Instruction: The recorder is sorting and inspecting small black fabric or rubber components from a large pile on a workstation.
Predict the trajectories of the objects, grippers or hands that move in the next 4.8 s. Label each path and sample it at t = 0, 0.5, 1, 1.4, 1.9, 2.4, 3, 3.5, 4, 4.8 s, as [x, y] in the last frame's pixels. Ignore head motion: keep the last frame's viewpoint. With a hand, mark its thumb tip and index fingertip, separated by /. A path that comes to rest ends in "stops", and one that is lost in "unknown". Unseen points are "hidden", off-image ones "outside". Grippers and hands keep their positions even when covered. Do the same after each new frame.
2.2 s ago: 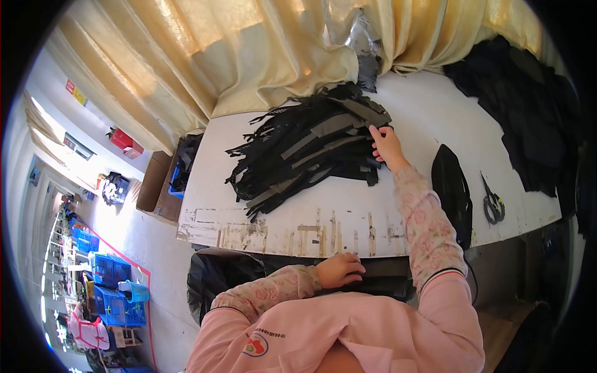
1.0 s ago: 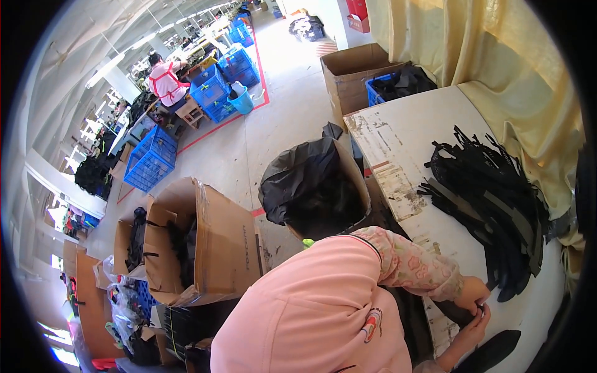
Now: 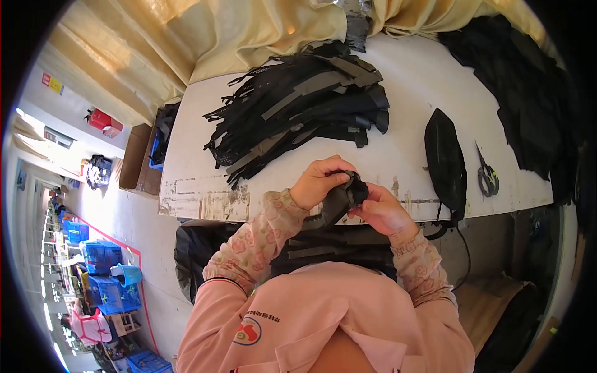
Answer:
black and gray mesh strap: [340, 201] [336, 205] [343, 216] [366, 238] hidden hidden hidden hidden hidden hidden
black and gray mesh strap: hidden hidden hidden hidden [339, 145] [382, 176] [390, 195] [404, 190] [373, 198] [357, 213]
left hand: [347, 179]/[355, 176] [357, 192]/[355, 192] [366, 195]/[363, 193] [341, 262]/[354, 252] [327, 177]/[329, 159] [377, 172]/[373, 170] [385, 191]/[377, 184] [389, 194]/[387, 185] [361, 185]/[368, 180] [368, 194]/[372, 195]
right hand: [362, 204]/[350, 192] [373, 185]/[375, 184] [371, 200]/[375, 189] [387, 152]/[393, 140] [372, 152]/[368, 148] [371, 185]/[383, 168] [390, 167]/[392, 168] [403, 174]/[395, 174] [376, 198]/[370, 183] [381, 200]/[386, 199]

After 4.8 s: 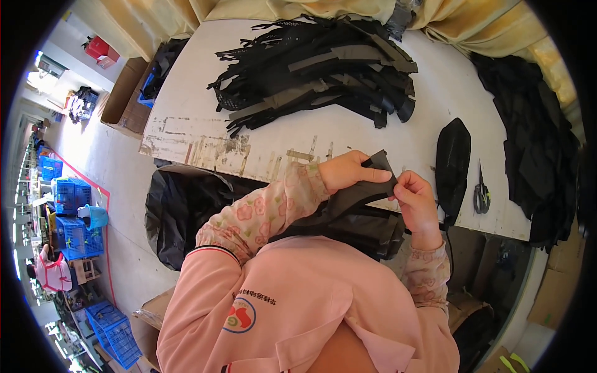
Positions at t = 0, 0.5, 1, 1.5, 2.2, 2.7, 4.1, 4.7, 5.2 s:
black and gray mesh strap: [356, 194] [366, 226] hidden hidden hidden hidden hidden hidden hidden
large black fabric sheet: [177, 210] [177, 210] [166, 232] [159, 227] [158, 245] [252, 204] stops
black and gray mesh strap: hidden hidden hidden hidden hidden hidden [364, 190] [365, 194] [351, 186]
left hand: [388, 178]/[388, 181] [233, 172]/[229, 166] [179, 267]/[169, 279] [196, 233]/[194, 231] [192, 260]/[190, 263] [208, 195]/[207, 191] [378, 178]/[372, 177] [366, 199]/[362, 194] [355, 175]/[362, 174]
right hand: [395, 188]/[399, 188] [407, 237]/[413, 227] [426, 222]/[430, 215] [415, 211]/[416, 203] [412, 204]/[416, 198] [411, 115]/[418, 117] [394, 179]/[398, 169] [383, 172]/[383, 183] [368, 198]/[363, 194]

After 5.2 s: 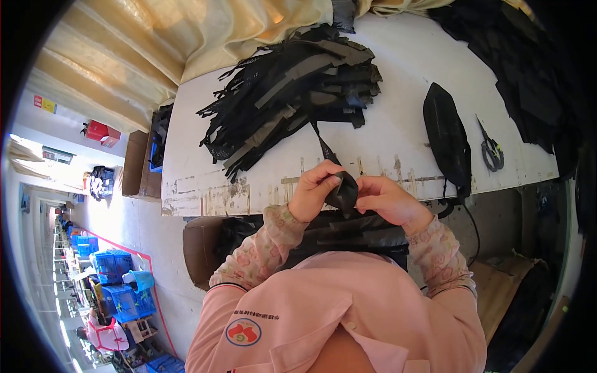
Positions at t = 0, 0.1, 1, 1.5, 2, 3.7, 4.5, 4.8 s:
black and gray mesh strap: [343, 192] [342, 191] [344, 190] [360, 202] [360, 227] hidden hidden hidden
black and gray mesh strap: hidden hidden hidden hidden hidden [366, 181] [343, 187] [338, 178]
left hand: [340, 182]/[346, 178] [340, 180]/[347, 176] [354, 186]/[358, 184] [298, 235]/[294, 224] [308, 245]/[303, 231] [359, 192]/[354, 187] [348, 183]/[355, 177] [349, 176]/[351, 180]
right hand: [358, 199]/[353, 197] [354, 202]/[351, 197] [369, 181]/[371, 187] [431, 193]/[436, 200] [361, 112]/[364, 106] [368, 158]/[373, 163] [364, 178]/[363, 177] [366, 172]/[370, 169]

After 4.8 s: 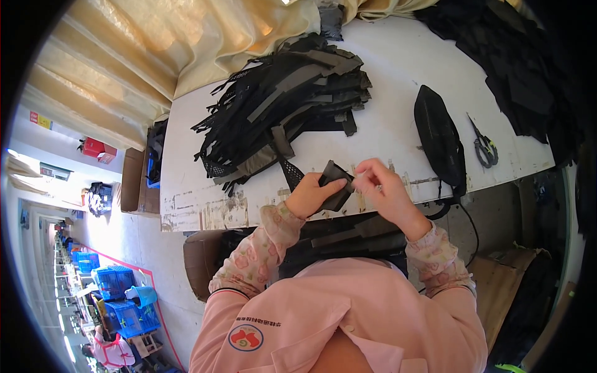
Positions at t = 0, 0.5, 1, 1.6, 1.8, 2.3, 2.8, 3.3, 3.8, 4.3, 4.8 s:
black and gray mesh strap: [334, 186] [350, 196] [359, 236] hidden hidden hidden hidden hidden hidden hidden hidden
black and gray mesh strap: [261, 158] [261, 158] [261, 158] [310, 198] [322, 204] [329, 207] [348, 201] [326, 209] [323, 216] [326, 220] [363, 214]
left hand: [345, 184]/[346, 187] [345, 213]/[343, 203] [284, 183]/[278, 170] [323, 179]/[320, 172] [329, 187]/[325, 182] [336, 196]/[334, 189] [347, 206]/[342, 203] [328, 189]/[335, 184] [343, 203]/[344, 199] [340, 198]/[345, 198] [339, 236]/[335, 226]
right hand: [361, 179]/[364, 176] [378, 175]/[380, 175] [413, 213]/[419, 205] [332, 176]/[334, 157] [344, 177]/[342, 163] [349, 180]/[347, 176] [360, 172]/[364, 181] [349, 203]/[343, 202] [356, 193]/[360, 189] [368, 187]/[369, 189] [401, 185]/[405, 185]

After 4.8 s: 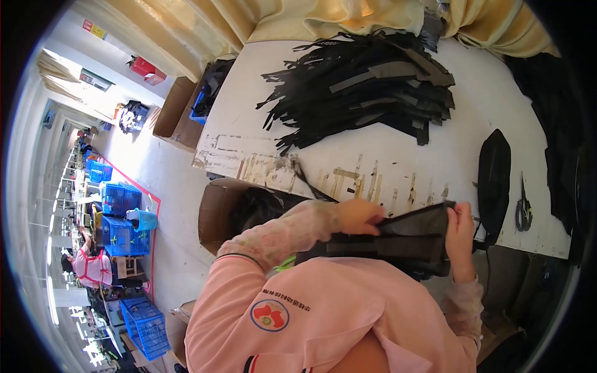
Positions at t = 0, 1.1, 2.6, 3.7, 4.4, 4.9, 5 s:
black and gray mesh strap: [409, 224] [392, 242] hidden hidden hidden hidden hidden
black and gray mesh strap: hidden [387, 74] [408, 187] [402, 188] [395, 188] [408, 183] [411, 183]
left hand: [377, 235]/[377, 224] [353, 245]/[354, 239] [415, 171]/[414, 165] [401, 168]/[409, 166] [407, 175]/[405, 181] [398, 205]/[405, 191] [392, 204]/[398, 189]
right hand: [451, 212]/[454, 213] [408, 99]/[406, 69] [422, 175]/[432, 159] [416, 192]/[411, 187] [416, 184]/[421, 185] [422, 182]/[426, 185] [431, 182]/[434, 186]

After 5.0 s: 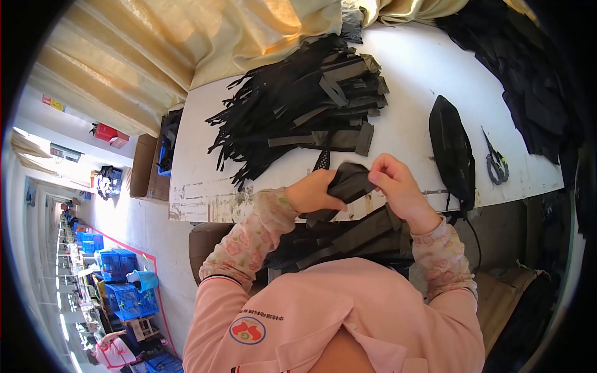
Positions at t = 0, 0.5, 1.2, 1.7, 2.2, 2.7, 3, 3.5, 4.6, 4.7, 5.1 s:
black and gray mesh strap: [347, 185] [363, 228] [354, 233] hidden hidden hidden hidden hidden hidden hidden hidden
black and gray mesh strap: [333, 139] [333, 139] [352, 168] [346, 193] [358, 195] [337, 198] [334, 203] [341, 206] [375, 228] [371, 226] [371, 226]
left hand: [342, 208]/[345, 191] [319, 253]/[314, 244] [353, 161]/[354, 156] [360, 171]/[349, 168] [364, 184]/[362, 180] [347, 172]/[355, 171] [348, 169]/[356, 165] [370, 184]/[367, 177] [344, 218]/[342, 208] [323, 148]/[320, 135] [286, 109]/[278, 101]
right hand: [371, 175]/[376, 177] [391, 184]/[401, 179] [363, 164]/[371, 150] [363, 162]/[362, 152] [371, 163]/[371, 173] [363, 186]/[356, 181] [366, 180]/[357, 176] [381, 176]/[384, 170] [417, 222]/[427, 213] [418, 212]/[429, 201] [376, 202]/[379, 190]

